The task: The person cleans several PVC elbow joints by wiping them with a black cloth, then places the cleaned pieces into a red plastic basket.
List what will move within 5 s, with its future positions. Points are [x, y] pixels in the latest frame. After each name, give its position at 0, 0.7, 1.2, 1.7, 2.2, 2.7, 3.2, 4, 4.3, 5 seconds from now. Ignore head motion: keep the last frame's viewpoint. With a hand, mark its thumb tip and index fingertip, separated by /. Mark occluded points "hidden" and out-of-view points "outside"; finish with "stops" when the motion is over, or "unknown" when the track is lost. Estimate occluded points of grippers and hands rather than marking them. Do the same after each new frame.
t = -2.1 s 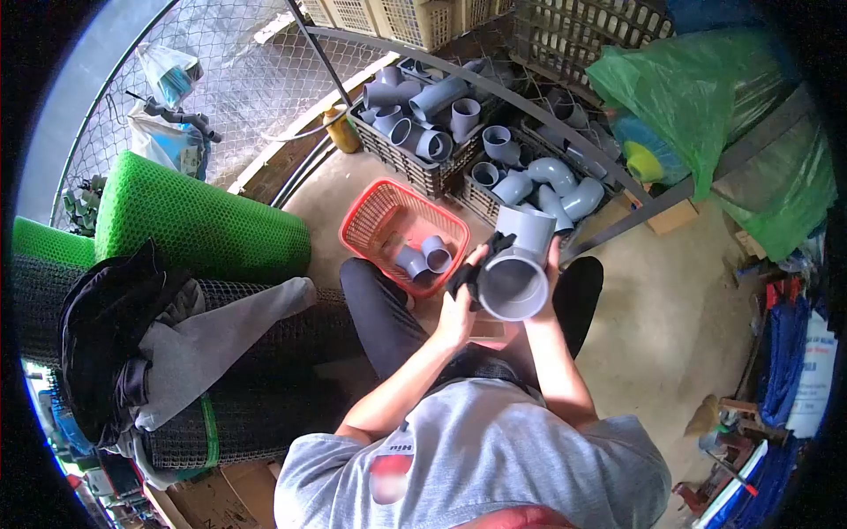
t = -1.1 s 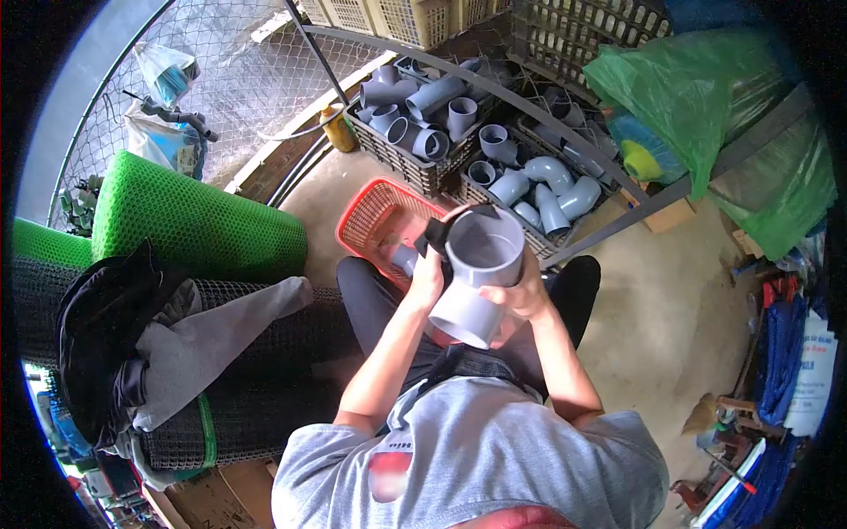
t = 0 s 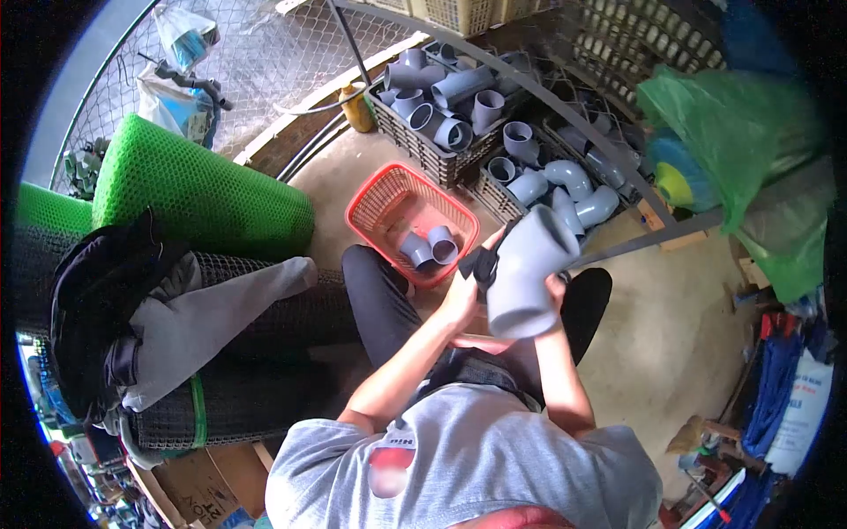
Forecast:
grey PVC elbow joint: [528, 271] [463, 273] [510, 255] [524, 267] [465, 260] [452, 259] [478, 265] [460, 257] [459, 262] [481, 271]
black cloth: [482, 264] [431, 229] [439, 250] [486, 242] [510, 248] [515, 267] [511, 306] [492, 280] [495, 275] [513, 267]
left hand: [489, 255]/[499, 234] [438, 225]/[444, 211] [439, 257]/[436, 229] [487, 300]/[491, 251] [448, 278]/[455, 245] [431, 272]/[456, 260] [469, 279]/[467, 252] [472, 289]/[448, 245] [476, 293]/[444, 244] [489, 305]/[460, 250]
right hand: [549, 276]/[520, 250] [471, 271]/[472, 254] [532, 246]/[492, 236] [548, 263]/[503, 248] [540, 255]/[527, 237] [492, 296]/[491, 284] [530, 266]/[498, 264] [488, 268]/[499, 227] [503, 271]/[505, 240] [528, 262]/[519, 231]

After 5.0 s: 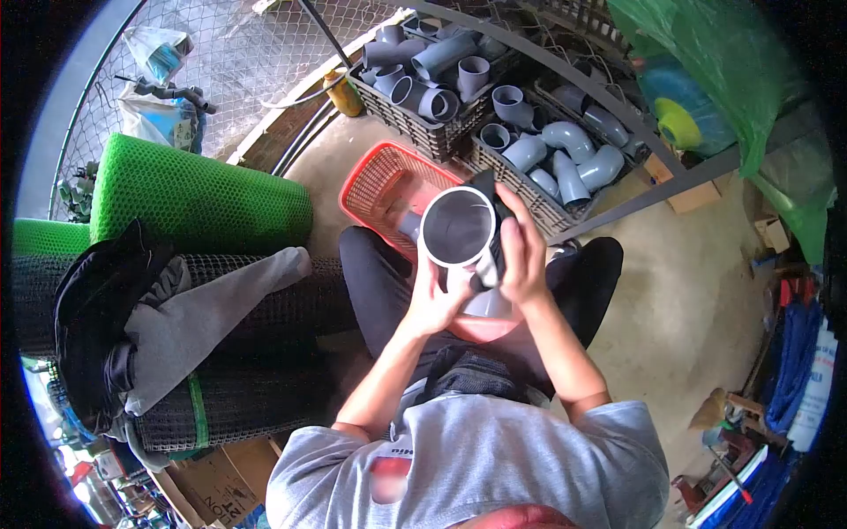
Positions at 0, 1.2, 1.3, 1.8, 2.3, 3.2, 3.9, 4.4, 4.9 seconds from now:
grey PVC elbow joint: [462, 241] [434, 230] [432, 225] [436, 229] [475, 246] [449, 232] [489, 218] [450, 233] [456, 274]
black cloth: [492, 231] [502, 253] [484, 256] [466, 291] [491, 306] [475, 299] [491, 291] [485, 319] [531, 257]
left hand: [473, 279]/[437, 220] [409, 220]/[442, 210] [423, 219]/[440, 212] [459, 237]/[417, 210] [499, 273]/[465, 226] [473, 239]/[419, 202] [422, 230]/[467, 222] [416, 255]/[446, 222] [407, 274]/[460, 228]
right hand: [508, 225]/[496, 190] [502, 268]/[522, 238] [480, 276]/[491, 243] [480, 274]/[473, 255] [505, 285]/[500, 272] [491, 262]/[479, 250] [482, 276]/[481, 262] [486, 290]/[478, 285] [487, 304]/[489, 274]

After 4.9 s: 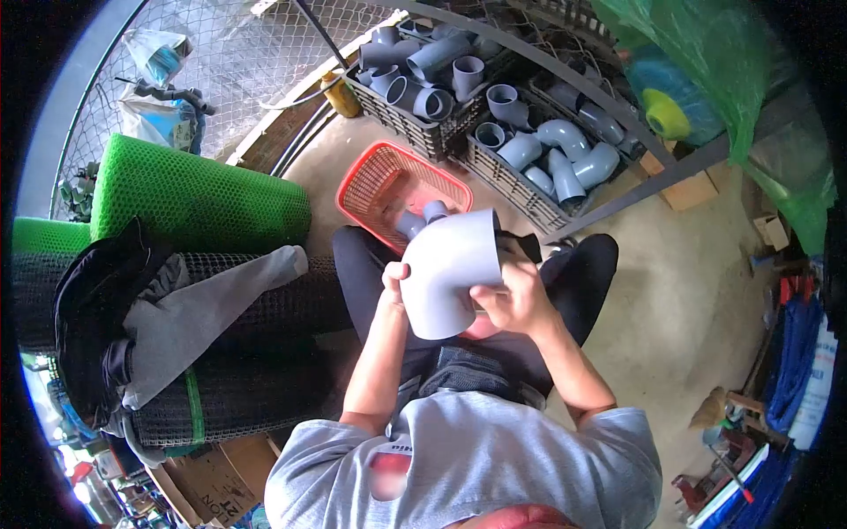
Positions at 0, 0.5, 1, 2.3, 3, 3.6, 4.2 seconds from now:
grey PVC elbow joint: [446, 267] [446, 269] [466, 296] [441, 257] [460, 254] [406, 255] [445, 224]
black cloth: [519, 249] [509, 250] [519, 324] hidden hidden [423, 280] [449, 314]
left hand: [396, 267]/[451, 223] [410, 274]/[444, 239] [435, 304]/[482, 302] [427, 285]/[424, 208] [444, 286]/[430, 198] [394, 256]/[407, 200] [412, 244]/[422, 196]
right hand: [475, 295]/[477, 266] [480, 314]/[480, 275] [497, 327]/[490, 318] [425, 292]/[419, 247] [430, 280]/[425, 231] [409, 281]/[406, 241] [422, 270]/[420, 231]

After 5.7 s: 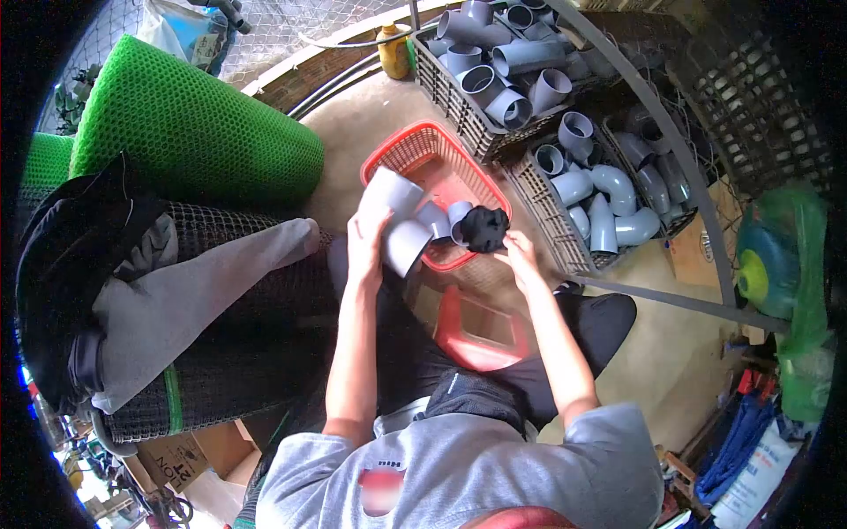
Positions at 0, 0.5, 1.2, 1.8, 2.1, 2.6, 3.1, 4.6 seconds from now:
grey PVC elbow joint: [393, 218] [470, 208] [422, 184] stops
black cloth: [483, 229] [543, 322] [451, 213] [446, 195] [465, 200] [581, 315] [576, 330] [580, 318]
glossy blue-grey PVC elbow joint: [572, 186] [572, 186] [574, 179] [558, 159] [590, 182] [586, 273] [581, 281] [573, 332]
left hand: [388, 213]/[375, 211] [475, 207]/[465, 216] [452, 216]/[456, 206] [444, 199]/[449, 186] [464, 197]/[468, 187] [571, 343]/[595, 313] [560, 373]/[589, 360] [569, 334]/[586, 291]
right hand: [507, 238]/[502, 235] [566, 328]/[565, 325] [557, 180]/[556, 171] [568, 171]/[569, 164] [611, 195]/[614, 186] [629, 295]/[614, 245] [632, 298]/[614, 254] [592, 372]/[620, 307]

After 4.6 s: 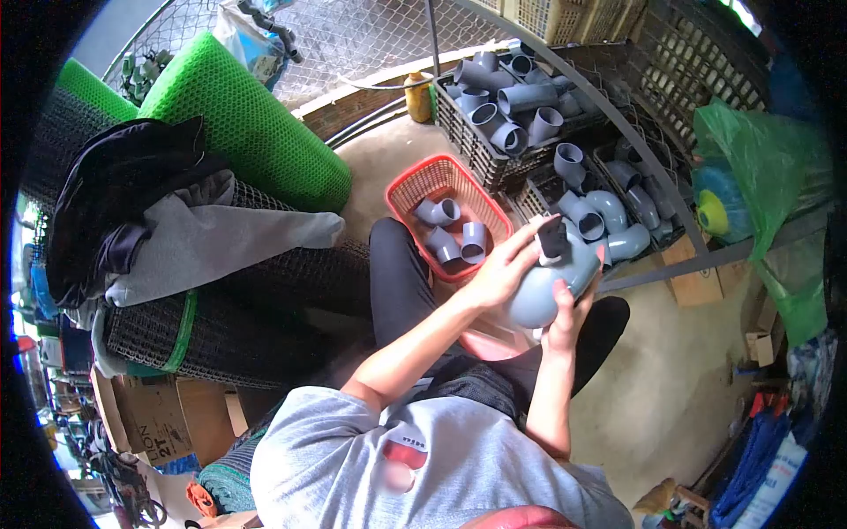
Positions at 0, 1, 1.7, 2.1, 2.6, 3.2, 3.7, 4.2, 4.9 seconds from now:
black cloth: [552, 239] [520, 265] [517, 229] [523, 258] [510, 256] [510, 238] [517, 239] [531, 257] [542, 252]
glossy blue-grey PVC elbow joint: [556, 278] [553, 263] [540, 247] [552, 263] [542, 269] [563, 283] [538, 298] [515, 309] [501, 261]
left hand: [544, 251]/[554, 219] [527, 276]/[523, 246] [530, 244]/[517, 173] [549, 296]/[532, 170] [520, 284]/[518, 194] [530, 258]/[536, 210] [529, 254]/[548, 219] [532, 276]/[564, 231] [500, 280]/[505, 239]
right hand: [569, 282]/[592, 246] [602, 256]/[581, 247] [566, 265]/[581, 228] [566, 293]/[570, 242] [562, 269]/[556, 243] [547, 297]/[556, 257] [545, 303]/[536, 265] [569, 292]/[539, 253] [551, 260]/[557, 237]

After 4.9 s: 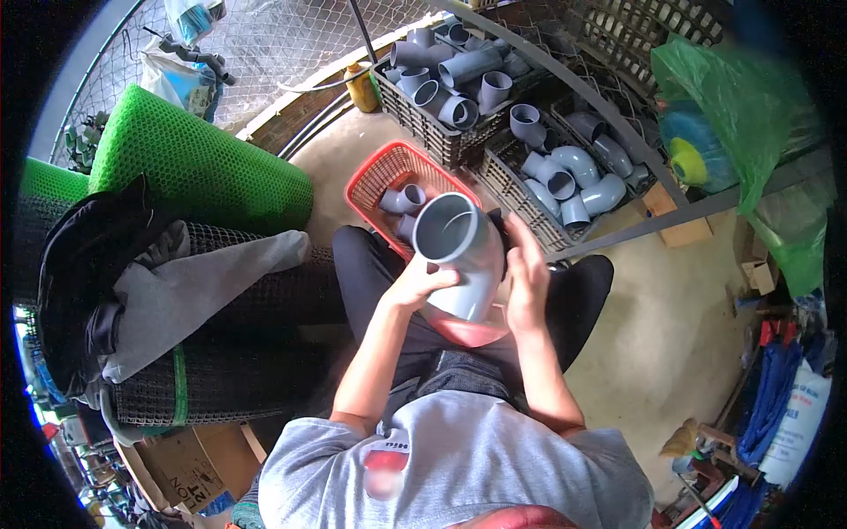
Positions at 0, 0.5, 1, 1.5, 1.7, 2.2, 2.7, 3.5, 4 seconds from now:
black cloth: [500, 238] [496, 249] [498, 264] [500, 277] [472, 266] [476, 269] [485, 266] [432, 212] [439, 212]
glossy blue-grey PVC elbow joint: [461, 254] [454, 245] [454, 246] [444, 239] [440, 220] [429, 197] [426, 196] [424, 181] [424, 181]
left hand: [459, 278]/[461, 229] [448, 255]/[454, 223] [465, 271]/[445, 220] [462, 269]/[440, 214] [467, 252]/[428, 197] [446, 209]/[418, 188] [427, 203]/[434, 207] [428, 222]/[438, 208] [437, 217]/[444, 209]
right hand: [510, 247]/[516, 216] [490, 275]/[490, 240] [490, 280]/[500, 222] [493, 265]/[483, 237] [486, 263]/[482, 223] [488, 251]/[482, 242] [504, 247]/[494, 244] [547, 173]/[554, 180] [553, 173]/[552, 176]

